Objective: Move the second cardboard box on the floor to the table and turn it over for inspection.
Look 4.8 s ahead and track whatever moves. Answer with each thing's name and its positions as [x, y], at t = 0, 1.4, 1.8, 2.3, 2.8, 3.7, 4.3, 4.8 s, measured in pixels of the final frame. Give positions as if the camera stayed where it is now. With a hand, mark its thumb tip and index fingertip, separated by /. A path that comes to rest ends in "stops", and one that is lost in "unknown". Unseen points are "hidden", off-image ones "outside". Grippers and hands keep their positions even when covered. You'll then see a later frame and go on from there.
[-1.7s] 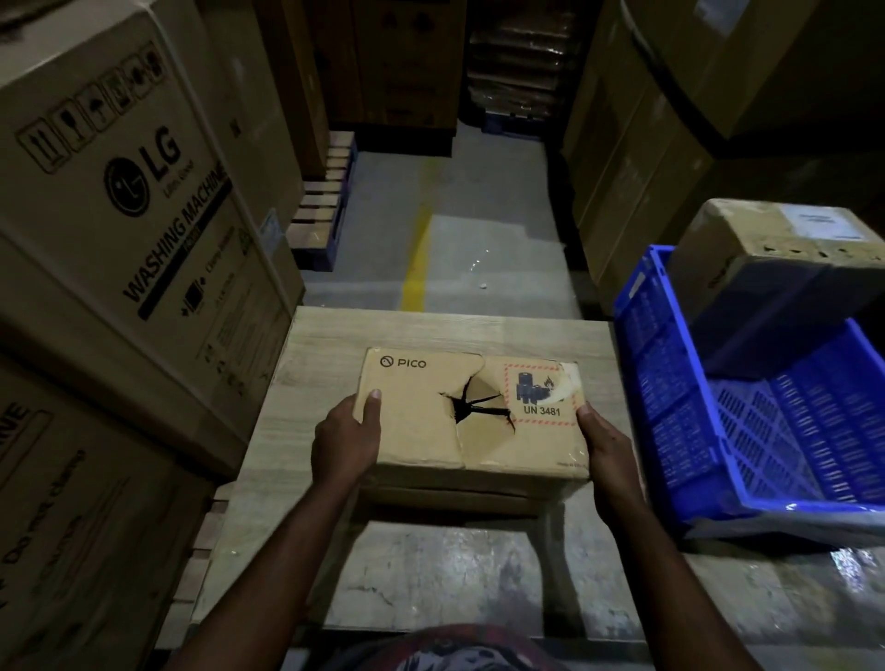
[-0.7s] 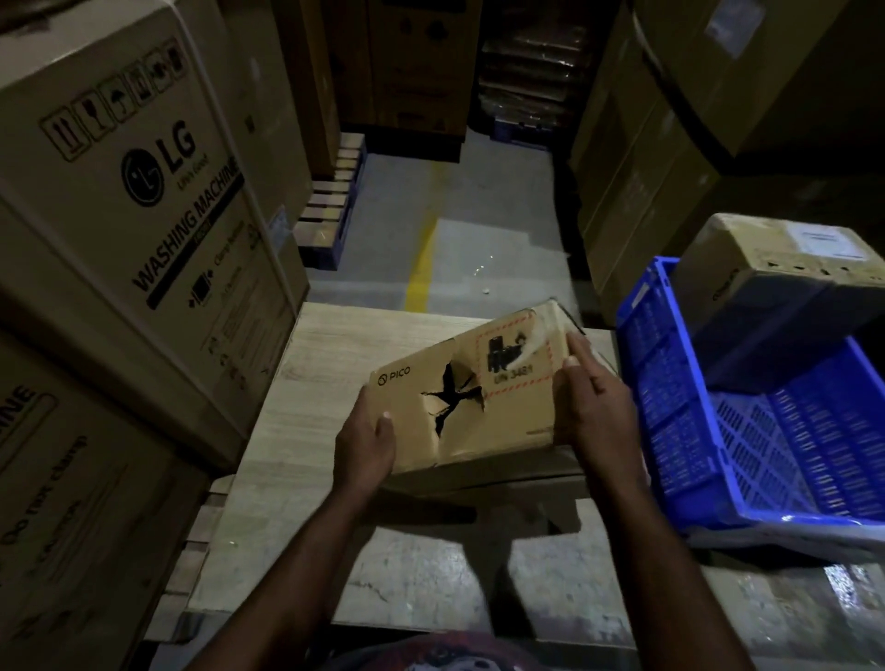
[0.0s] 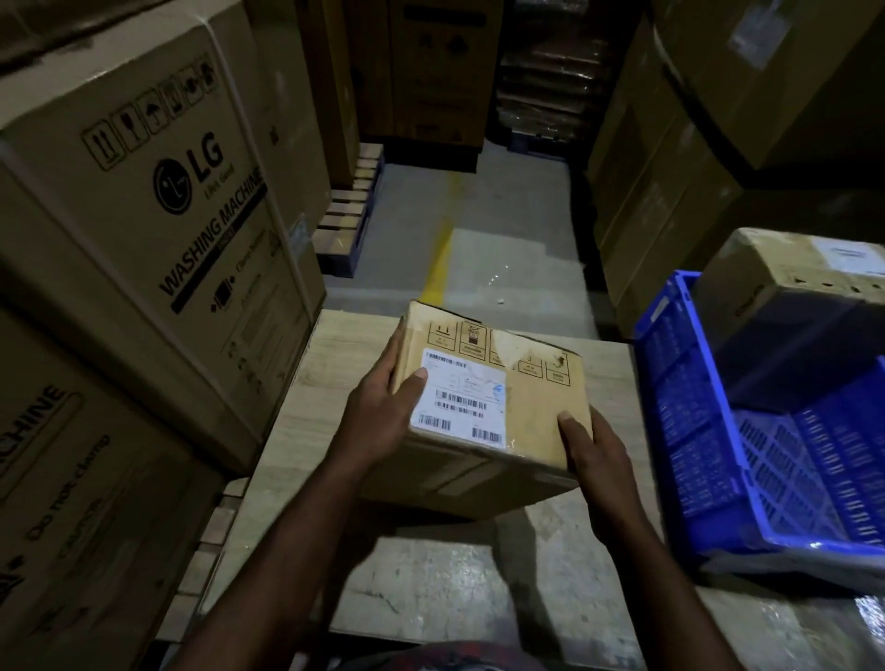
punctured PICO cardboard box: [484, 412] [474, 401] [457, 407] [474, 434] [501, 415] [470, 393] [497, 420] [511, 416]
left hand: [420, 369]/[405, 324] [465, 339]/[428, 306] [384, 365]/[382, 322] [408, 421]/[386, 376] [415, 409]/[410, 377] [425, 383]/[434, 338] [431, 411]/[433, 372] [438, 414]/[415, 363]
right hand: [565, 413]/[565, 397] [515, 405]/[517, 368] [535, 416]/[550, 393] [560, 428]/[569, 415] [590, 408]/[612, 363] [543, 399]/[560, 377] [575, 406]/[603, 379] [593, 399]/[611, 363]

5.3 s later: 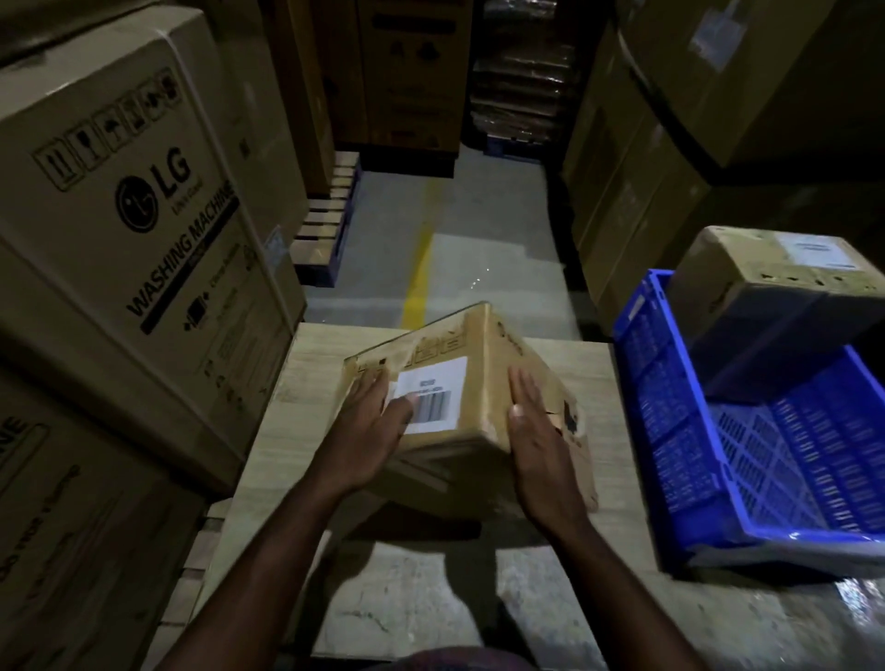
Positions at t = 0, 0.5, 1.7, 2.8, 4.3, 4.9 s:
punctured PICO cardboard box: [467, 415] [433, 420] [464, 438] [465, 467] [463, 479] [479, 437]
left hand: [411, 389]/[391, 370] [353, 386]/[355, 355] [355, 427]/[354, 419] [430, 481]/[414, 434] [368, 385]/[372, 418] [381, 435]/[365, 428]
right hand: [513, 406]/[516, 365] [513, 428]/[554, 417] [535, 509]/[546, 471] [502, 475]/[519, 438] [550, 397]/[557, 413] [576, 434]/[589, 414]

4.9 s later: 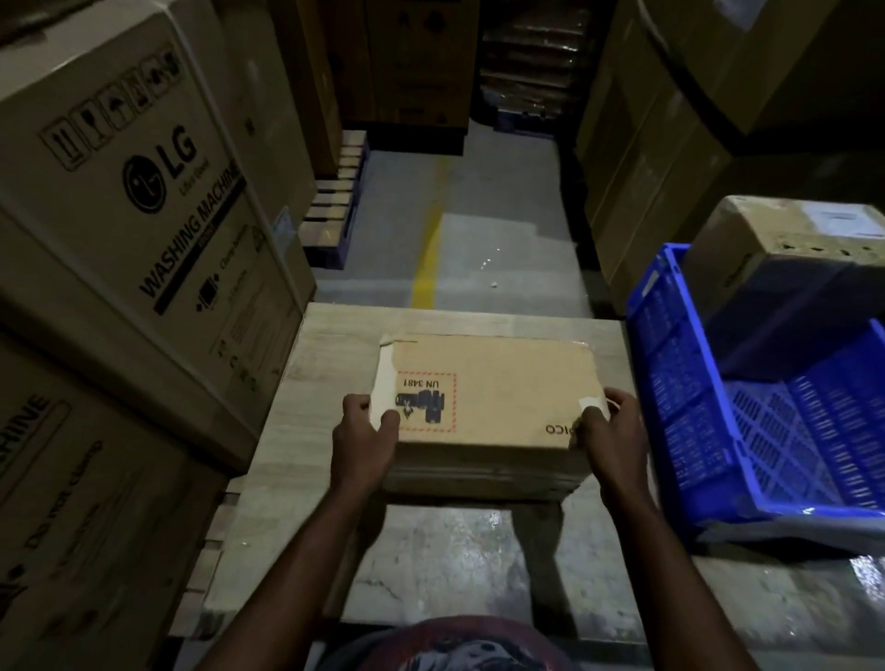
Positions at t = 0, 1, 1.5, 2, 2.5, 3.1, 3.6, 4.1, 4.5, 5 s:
left hand: [389, 410]/[373, 403] [428, 392]/[417, 352] [483, 395]/[464, 347] [456, 359]/[435, 328] [443, 356]/[419, 333] [371, 333]/[383, 360] [376, 420]/[379, 413] [435, 441]/[427, 398] [436, 446]/[432, 413] [465, 452]/[465, 412]
right hand: [585, 409]/[599, 389] [456, 399]/[462, 361] [515, 388]/[525, 352] [554, 353]/[569, 321] [553, 356]/[574, 337] [596, 348]/[569, 376] [579, 441]/[569, 437] [478, 450]/[493, 407] [446, 453]/[455, 412] [502, 440]/[515, 406]

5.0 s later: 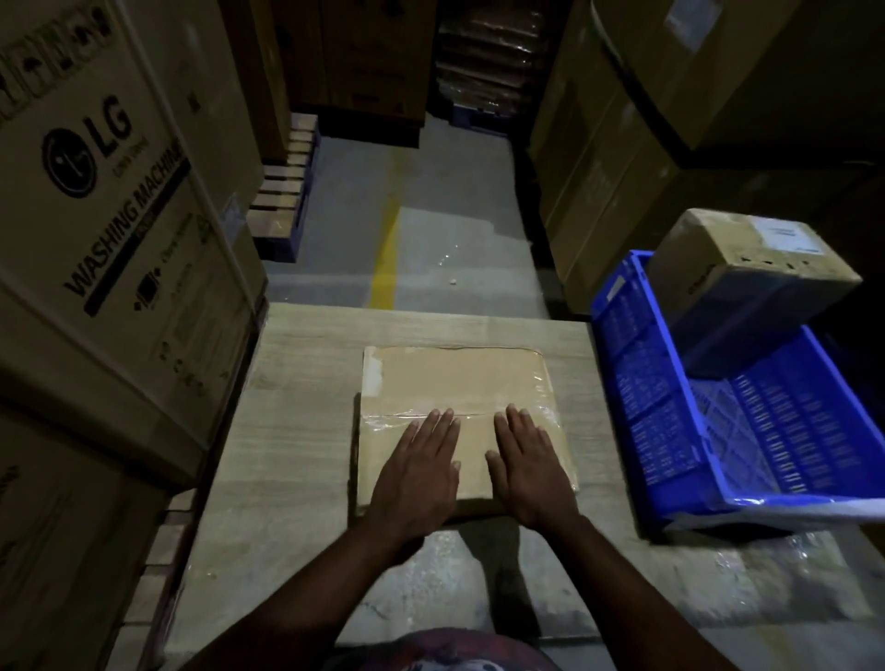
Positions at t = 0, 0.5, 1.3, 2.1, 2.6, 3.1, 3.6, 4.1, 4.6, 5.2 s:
punctured PICO cardboard box: [463, 429] [462, 430] [455, 430] [503, 416] [513, 417] [530, 429] [528, 428] [525, 426] [532, 414] [532, 407]
left hand: [458, 463]/[453, 421] [438, 407]/[422, 367] [418, 374]/[393, 346] [382, 369]/[391, 401] [404, 401]/[429, 408] [472, 427]/[449, 368] [524, 426]/[504, 374] [508, 426]/[483, 372] [474, 407]/[437, 350] [484, 385]/[453, 352]
right hand: [493, 449]/[502, 413] [506, 401]/[513, 369] [494, 377]/[511, 344] [557, 332]/[555, 295] [507, 439]/[480, 390] [523, 426]/[523, 386] [571, 405]/[562, 364] [587, 407]/[600, 357] [605, 413]/[614, 368] [547, 409]/[545, 370]

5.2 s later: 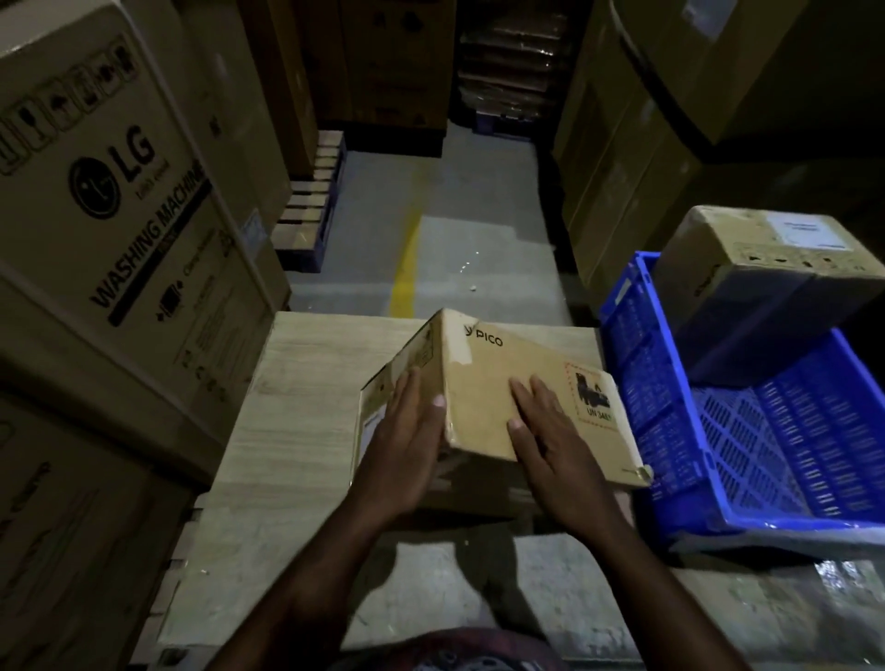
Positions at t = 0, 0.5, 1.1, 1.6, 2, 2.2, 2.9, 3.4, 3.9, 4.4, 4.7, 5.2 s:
punctured PICO cardboard box: [495, 415] [484, 423] [481, 432] [480, 435] [488, 434] [479, 433] [472, 415] [472, 406] [457, 418] [462, 418] stops
left hand: [440, 393]/[419, 359] [381, 410]/[383, 373] [420, 429]/[409, 378] [448, 426]/[442, 382] [481, 427]/[481, 379] [486, 427]/[477, 378] [417, 417]/[394, 375] [434, 349]/[408, 309] [408, 399]/[377, 339] [422, 408]/[395, 340] [430, 416]/[414, 362] [481, 408]/[470, 354]
right hand: [509, 418]/[514, 377] [501, 420]/[520, 380] [436, 438]/[442, 390] [488, 430]/[495, 384] [512, 425]/[522, 378] [566, 407]/[597, 369] [567, 381]/[566, 351] [506, 390]/[496, 361] [524, 391]/[548, 355] [469, 395]/[469, 356] [451, 405]/[439, 377] [506, 387]/[505, 356]

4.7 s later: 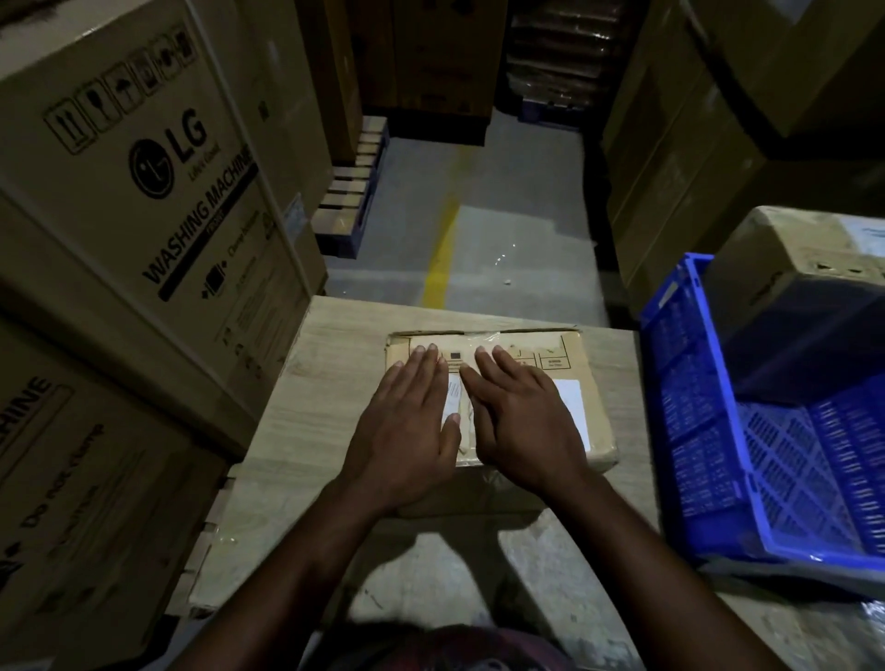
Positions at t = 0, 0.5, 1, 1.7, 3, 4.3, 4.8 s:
punctured PICO cardboard box: [491, 418] [493, 416] [492, 419] [489, 409] [483, 450] [479, 443] [487, 442]
left hand: [456, 413]/[443, 356] [508, 409]/[500, 352] [461, 394]/[442, 350] [443, 391]/[415, 348] [452, 462]/[440, 402] [462, 402]/[422, 344] [371, 366]/[407, 387]
right hand: [478, 403]/[467, 373] [535, 389]/[536, 356] [584, 392]/[583, 365] [571, 368]/[573, 326] [505, 466]/[527, 413] [529, 384]/[564, 351] [618, 384]/[577, 397]

